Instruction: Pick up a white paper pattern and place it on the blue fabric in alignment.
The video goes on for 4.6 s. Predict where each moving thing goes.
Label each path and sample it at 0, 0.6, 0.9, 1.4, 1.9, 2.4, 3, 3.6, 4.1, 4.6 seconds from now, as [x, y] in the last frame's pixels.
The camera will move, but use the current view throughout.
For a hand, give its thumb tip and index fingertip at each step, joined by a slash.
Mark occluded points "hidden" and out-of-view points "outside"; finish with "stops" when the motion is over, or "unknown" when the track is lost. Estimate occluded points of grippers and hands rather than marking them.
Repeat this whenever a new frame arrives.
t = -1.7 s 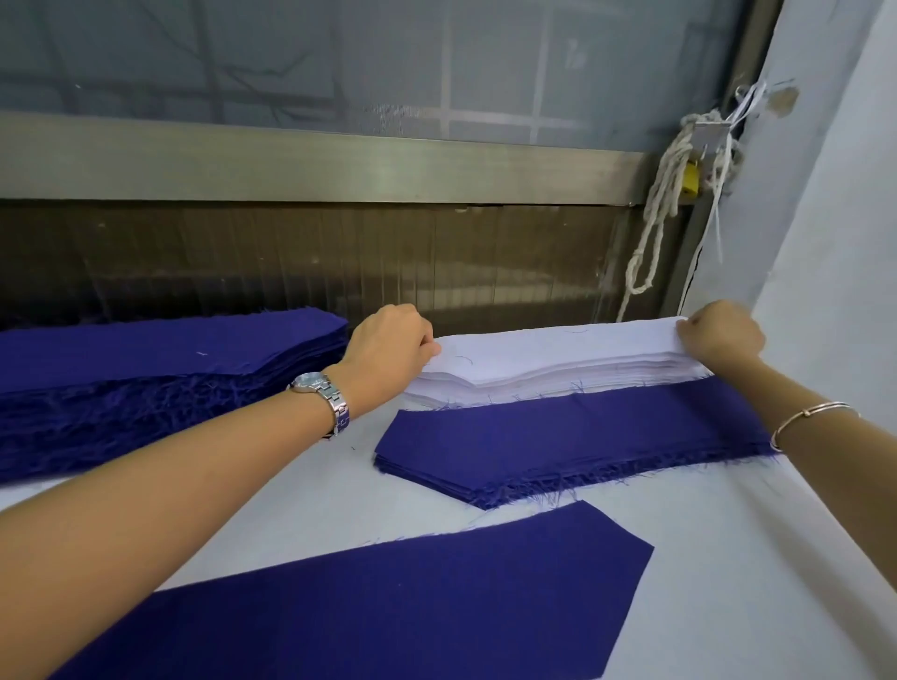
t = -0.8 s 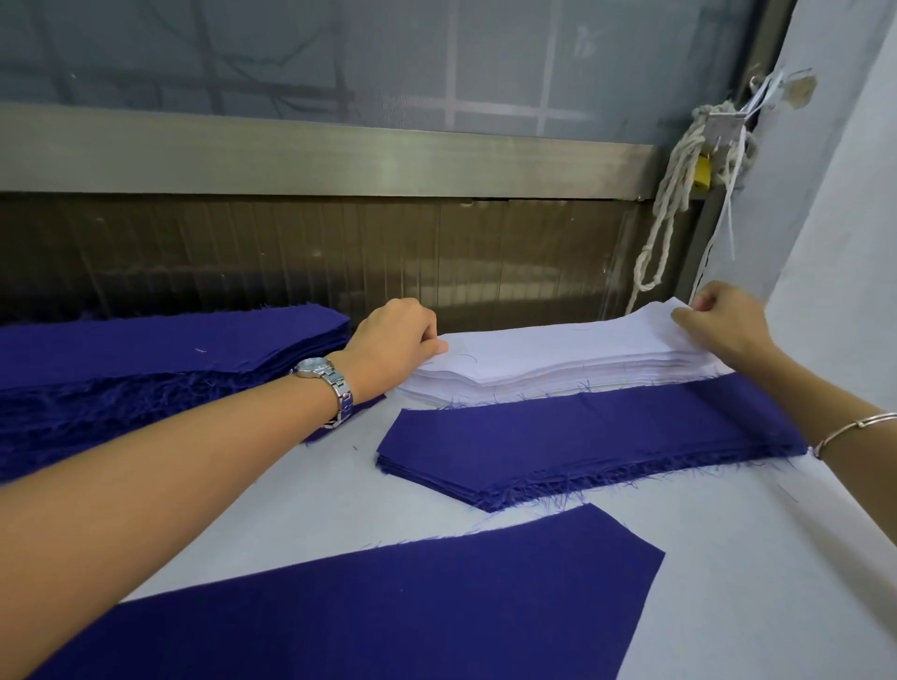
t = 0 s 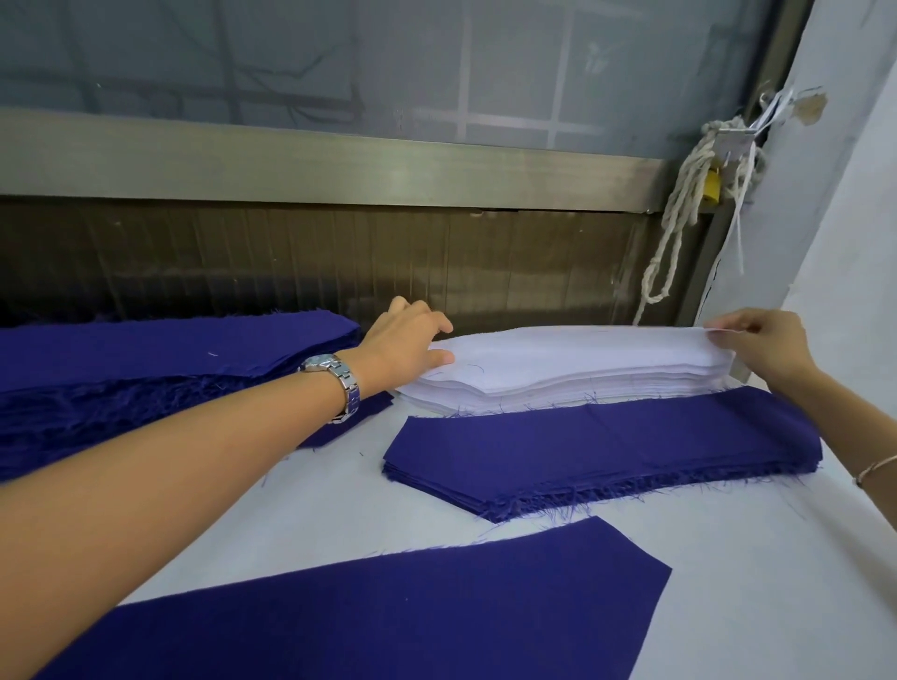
white paper pattern: [575, 352] [580, 326] [564, 324] [461, 409] [330, 591] [335, 623] stops
left hand: [452, 350]/[450, 322] [446, 300]/[434, 311] [386, 274]/[392, 285] [185, 364]/[208, 380] outside outside outside outside [8, 536]/outside [424, 341]/[412, 352]
right hand: [716, 336]/[708, 328] [731, 314]/[733, 310] [723, 316]/[721, 313] [670, 394]/[677, 408] [596, 519]/[595, 515] [592, 562]/[613, 555] [591, 560]/[612, 548] [614, 562]/[633, 538] [624, 456]/[645, 467] [704, 345]/[704, 356]

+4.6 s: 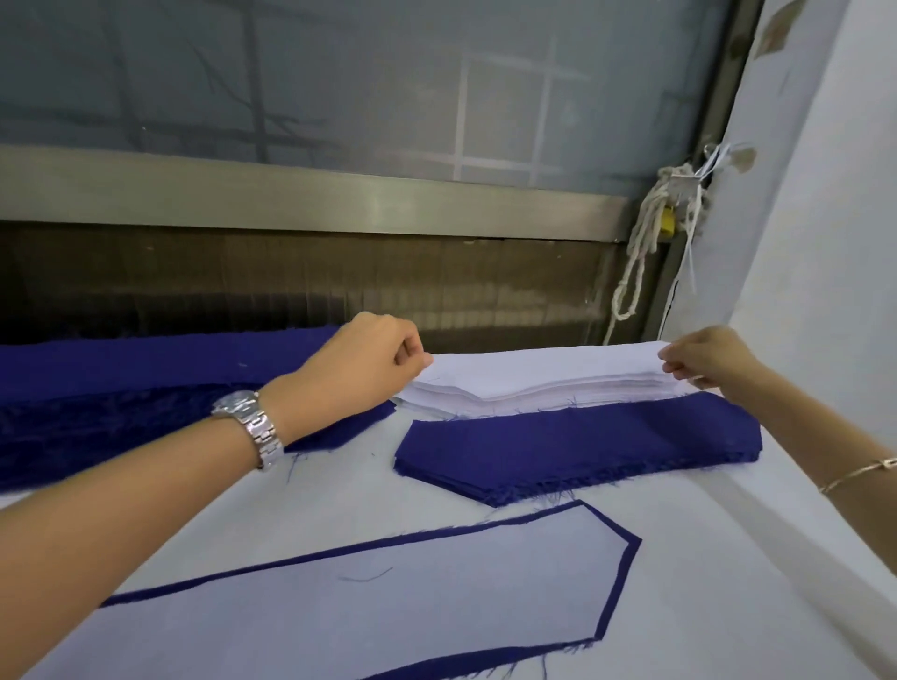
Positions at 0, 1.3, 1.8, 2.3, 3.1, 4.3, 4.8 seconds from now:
white paper pattern: [544, 367] [550, 366] [555, 359] [566, 349] [430, 404] [330, 617] [327, 621]
left hand: [430, 353]/[418, 362] [452, 356]/[440, 364] [448, 357]/[441, 327] [451, 332]/[438, 335] [240, 382]/[217, 419] outside outside
right hand: [665, 356]/[665, 366] [667, 352]/[667, 348] [679, 350]/[687, 345] [696, 334]/[695, 342] [622, 373]/[625, 387] [589, 534]/[614, 525] [585, 528]/[618, 529]

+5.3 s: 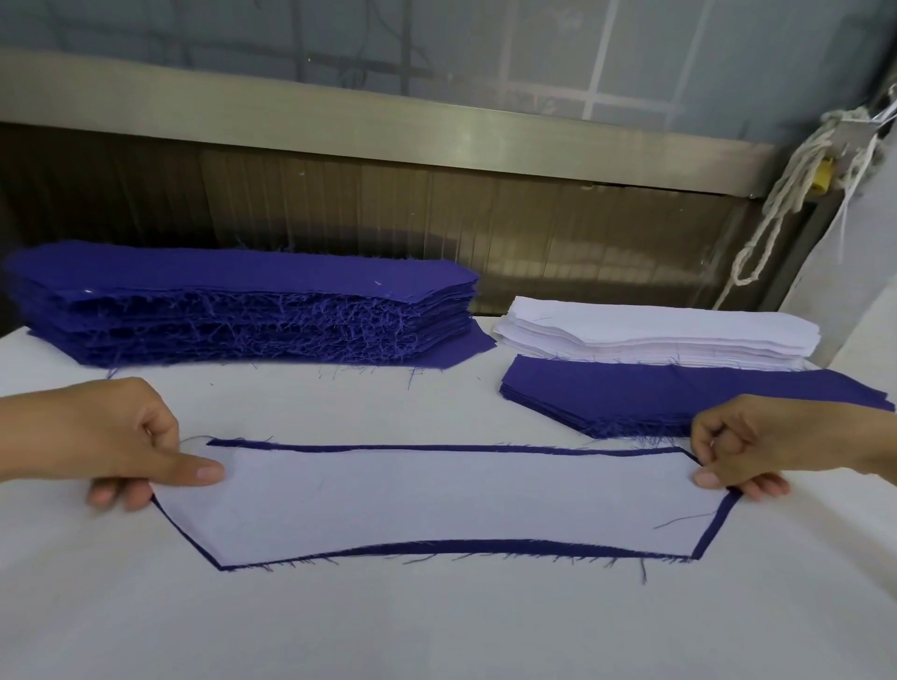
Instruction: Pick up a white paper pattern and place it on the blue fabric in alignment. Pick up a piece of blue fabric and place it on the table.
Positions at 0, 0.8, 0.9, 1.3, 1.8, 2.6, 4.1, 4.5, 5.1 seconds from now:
blue fabric piece: [245, 272] [245, 272] [245, 272] [245, 272] [251, 272] [263, 265] [395, 311] [463, 462] [468, 500]
left hand: [218, 488]/[136, 495] [205, 353]/[171, 378] [207, 301]/[175, 330] [229, 239]/[236, 237] [246, 259]/[248, 258] [256, 263]/[253, 232] [175, 254]/[194, 253] [222, 424]/[221, 443] [217, 464]/[218, 487]
right hand: [693, 482]/[713, 471] [673, 428]/[684, 431] [632, 398]/[643, 404] [490, 266]/[489, 276] [443, 262]/[449, 268] [457, 236]/[458, 241] [646, 301]/[645, 286] unknown

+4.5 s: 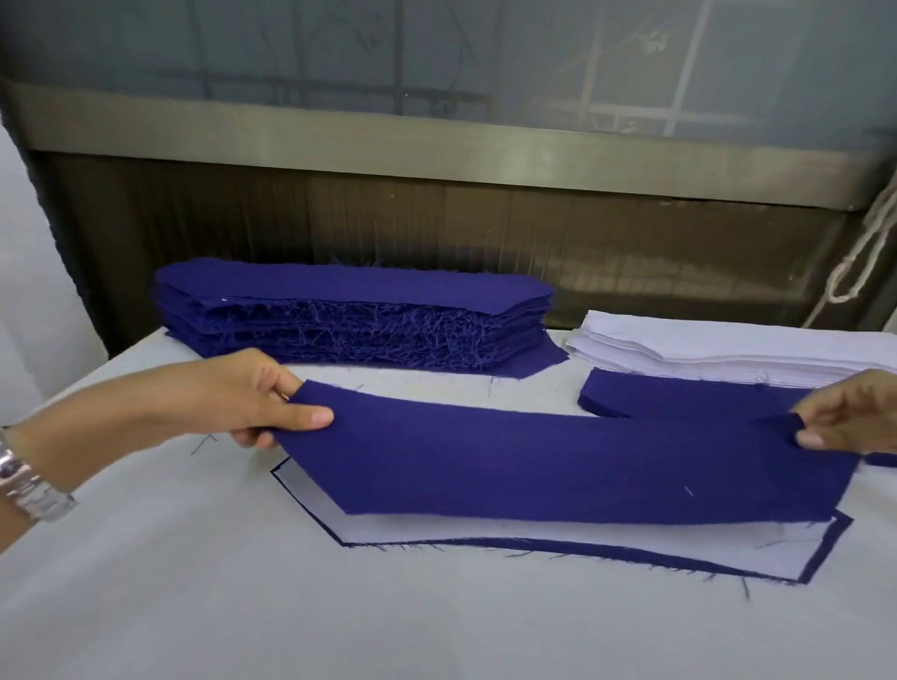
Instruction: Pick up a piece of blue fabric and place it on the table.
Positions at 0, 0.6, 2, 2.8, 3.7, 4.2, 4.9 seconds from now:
blue fabric piece: [561, 465] [554, 505] [546, 506] [555, 501] [585, 435] [739, 376] [776, 406]
left hand: [345, 418]/[331, 436] [343, 452]/[327, 475] [334, 467]/[341, 415] [330, 467]/[364, 428] [369, 414]/[380, 392] [578, 353]/[557, 367] [628, 374]/[605, 388]

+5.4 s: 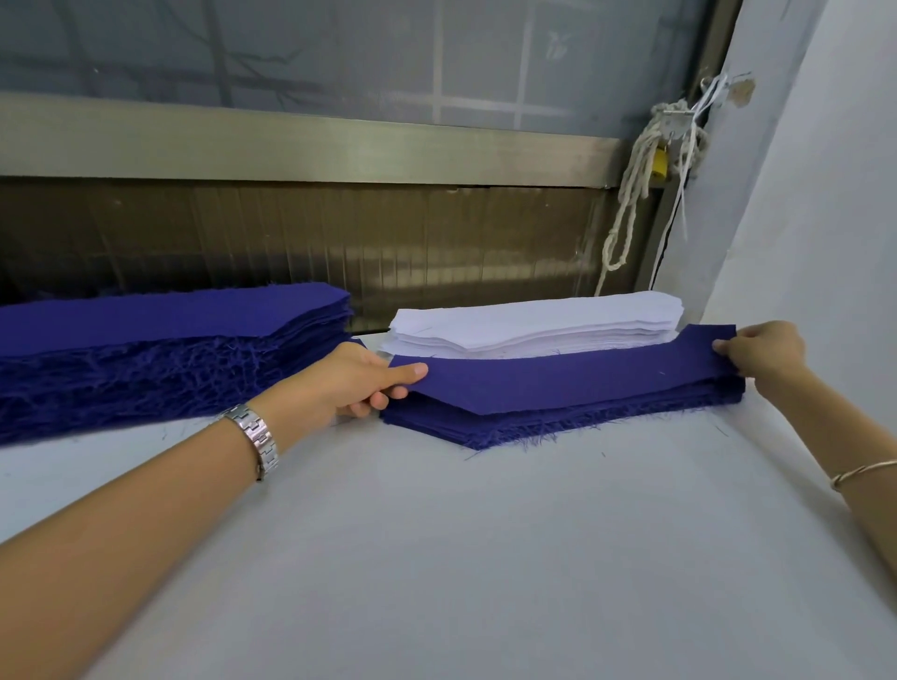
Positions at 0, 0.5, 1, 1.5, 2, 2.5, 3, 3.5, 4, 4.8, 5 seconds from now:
blue fabric piece: [561, 381] [561, 384] [543, 383] stops
blue fabric piece: [140, 318] [140, 318] [140, 318] [140, 318] [122, 324] [128, 324] [133, 321] [140, 305] [180, 271] [345, 506] [348, 531]
left hand: [429, 371]/[405, 391] [423, 386]/[381, 411] [384, 353]/[349, 384] [157, 287]/[147, 300] [5, 324]/[7, 326] [25, 321]/[3, 326] [36, 319]/[26, 300] [15, 309]/[18, 289] outside [7, 539]/[29, 553] outside
right hand: [726, 356]/[741, 363] [725, 363]/[746, 370] [726, 352]/[734, 332] [432, 290]/[424, 299] [310, 282]/[316, 301] [315, 286]/[320, 294] [315, 258]/[320, 265] [321, 250]/[319, 249] [398, 234]/[395, 236] [543, 424]/[565, 423] [542, 446]/[571, 431]

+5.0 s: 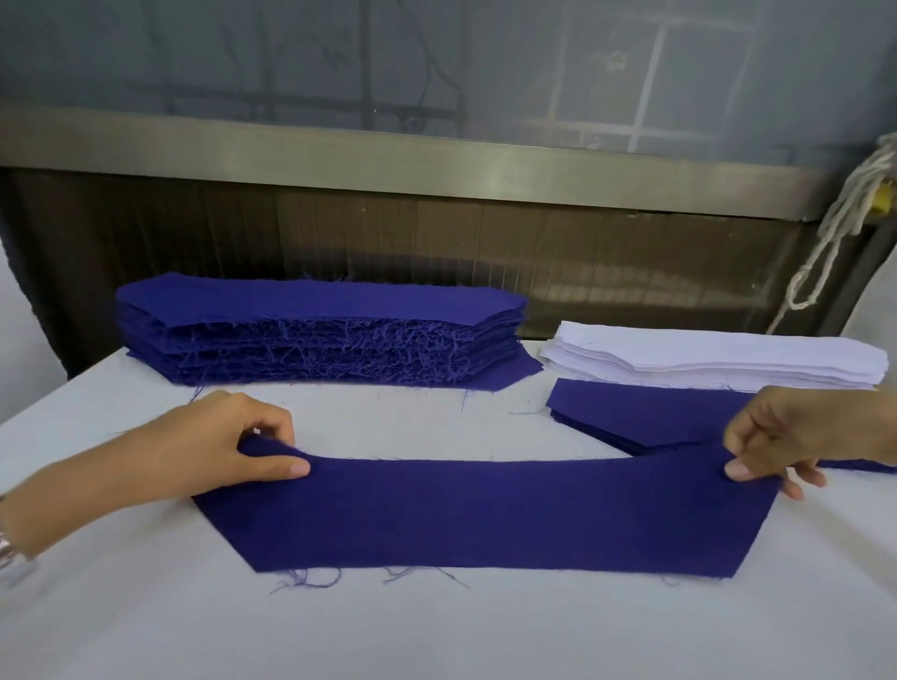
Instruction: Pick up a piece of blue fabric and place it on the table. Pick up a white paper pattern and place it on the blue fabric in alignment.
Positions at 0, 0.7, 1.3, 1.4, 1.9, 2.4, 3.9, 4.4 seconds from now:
blue fabric piece: [493, 513] [490, 516] [472, 539] stops
white paper pattern: [718, 349] [718, 349] [718, 349] [718, 349] [701, 348] [696, 349] [711, 327] [617, 332]
left hand: [309, 461]/[293, 466] [275, 467]/[281, 411] [527, 351]/[539, 328] [569, 342]/[579, 322] [595, 322]/[569, 330] [591, 328]/[570, 338] [582, 290]/[577, 294] [455, 292]/[454, 307]
right hand: [719, 474]/[751, 467] [731, 499]/[767, 492] [778, 328]/[773, 338] [798, 327]/[790, 336] [848, 340]/[858, 348] [856, 346]/[856, 358] [887, 322]/[893, 321] [804, 330]/[806, 334]

